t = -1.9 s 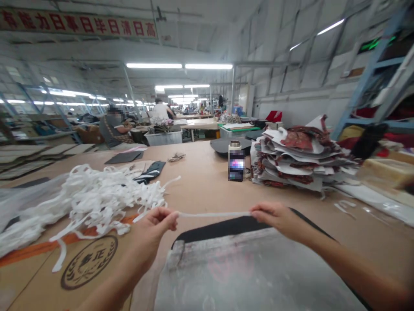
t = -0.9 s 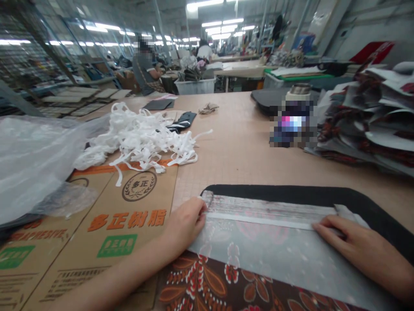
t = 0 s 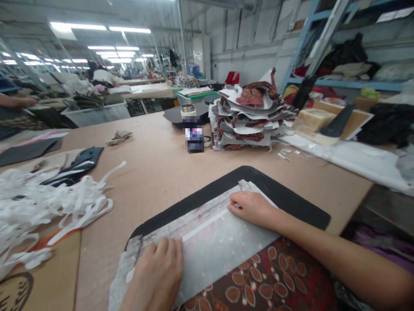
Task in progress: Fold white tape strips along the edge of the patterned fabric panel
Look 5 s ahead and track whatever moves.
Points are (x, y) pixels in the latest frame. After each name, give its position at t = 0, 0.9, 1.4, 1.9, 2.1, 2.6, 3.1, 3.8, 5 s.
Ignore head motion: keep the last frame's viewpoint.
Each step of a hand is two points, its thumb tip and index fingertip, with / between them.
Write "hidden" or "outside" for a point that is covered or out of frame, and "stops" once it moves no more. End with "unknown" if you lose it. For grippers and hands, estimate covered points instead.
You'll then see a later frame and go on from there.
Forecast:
patterned fabric panel with white backing: (233, 259) (233, 259) (233, 259) (248, 247) (254, 245) (256, 244) (238, 260) (201, 286) (159, 306)
white tape strip: (204, 225) (211, 216) (205, 223) (212, 217) (238, 199) hidden hidden hidden hidden
left hand: (169, 258)/(185, 239) (202, 231)/(218, 218) (174, 253)/(194, 239) (187, 238)/(197, 233) (233, 203)/(234, 196) (240, 205)/(243, 204) (182, 245)/(193, 239) (151, 273)/(156, 266) (126, 285)/(120, 287)
right hand: (232, 205)/(236, 208) (254, 191)/(253, 195) (250, 209)/(241, 209) (261, 197)/(261, 201) (266, 200)/(263, 203) (256, 197)/(246, 196) (256, 200)/(244, 198) (173, 265)/(170, 263) (137, 265)/(132, 274)

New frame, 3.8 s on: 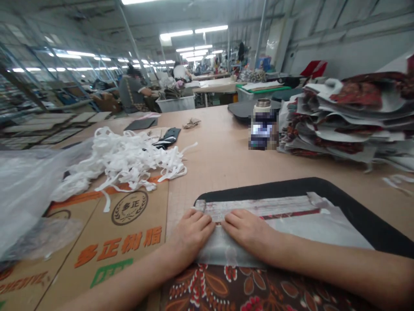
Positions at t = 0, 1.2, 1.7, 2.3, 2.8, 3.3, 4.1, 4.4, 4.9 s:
patterned fabric panel with white backing: (272, 259) (239, 250) (242, 250) (255, 255) (315, 256) (336, 260) stops
left hand: (212, 229)/(214, 227) (194, 228)/(192, 227) (196, 230)/(196, 230) (196, 229)/(201, 222) (236, 216)/(236, 219) (315, 215)/(319, 212) stops
right hand: (228, 234)/(225, 231) (205, 218)/(201, 222) (198, 216)/(199, 220) (203, 216)/(200, 218) (328, 220)/(312, 216) (334, 209)/(322, 208) (331, 206)/(321, 207) (331, 206)/(321, 207) (324, 205)/(324, 208)

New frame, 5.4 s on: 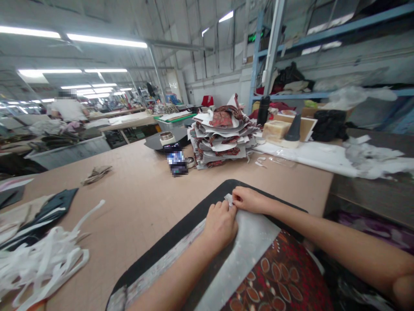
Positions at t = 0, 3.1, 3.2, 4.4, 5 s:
patterned fabric panel with white backing: (241, 262) outside (177, 275) (201, 244) (201, 244)
white tape strip: hidden hidden hidden (170, 207) (181, 182)
white tape strip: hidden hidden hidden (112, 217) (115, 231)
right hand: (236, 201)/(236, 203) (176, 307)/outside (166, 299)/outside (195, 181)/(194, 179) (199, 168)/(200, 168)

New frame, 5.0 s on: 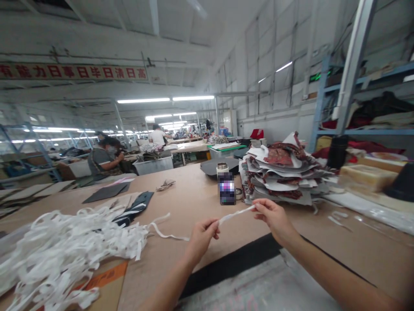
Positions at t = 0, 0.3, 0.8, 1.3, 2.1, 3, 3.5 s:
white tape strip: (234, 213) (227, 210) (240, 221) (209, 204) (251, 230) (262, 226) (253, 229)
white tape strip: (178, 238) (177, 246) (189, 245) (179, 240) (187, 258) (214, 277) (193, 208)
left hand: (219, 221)/(222, 223) (217, 219)/(217, 221) (234, 235)/(234, 243) (197, 207)/(199, 213) (232, 243)/(232, 243) (209, 287)/(223, 278) (197, 220)/(203, 211)
right hand: (255, 204)/(254, 204) (251, 205)/(253, 203) (232, 234)/(235, 240) (245, 213)/(243, 214) (249, 211)/(246, 217) (251, 208)/(250, 213) (247, 213)/(245, 217)

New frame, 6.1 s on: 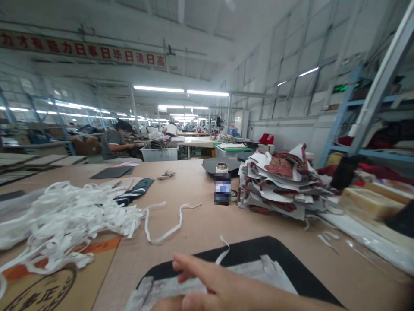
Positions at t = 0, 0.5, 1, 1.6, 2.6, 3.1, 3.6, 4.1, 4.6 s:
white tape strip: (223, 252) (211, 271) (210, 250) (210, 233) (190, 304) (187, 306) (191, 306) (199, 301) (202, 300)
right hand: outside/(175, 255) (247, 268)/(244, 274) (260, 245)/(260, 247) (260, 218)/(261, 225) (229, 288)/(232, 304) unknown

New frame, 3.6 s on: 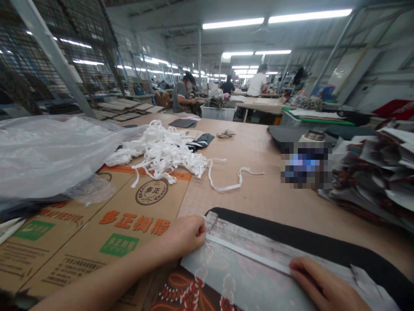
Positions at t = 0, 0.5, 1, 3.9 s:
patterned fabric panel with white backing: (252, 276) (252, 276) (252, 276) (339, 302)
white tape strip: (249, 254) (257, 256) (260, 257) hidden
left hand: (199, 234)/(202, 236) (201, 248)/(221, 239) (214, 253)/(221, 250) (345, 294)/(347, 294)
right hand: (294, 272)/(290, 273) (298, 267)/(294, 273) (298, 270)/(293, 273) outside

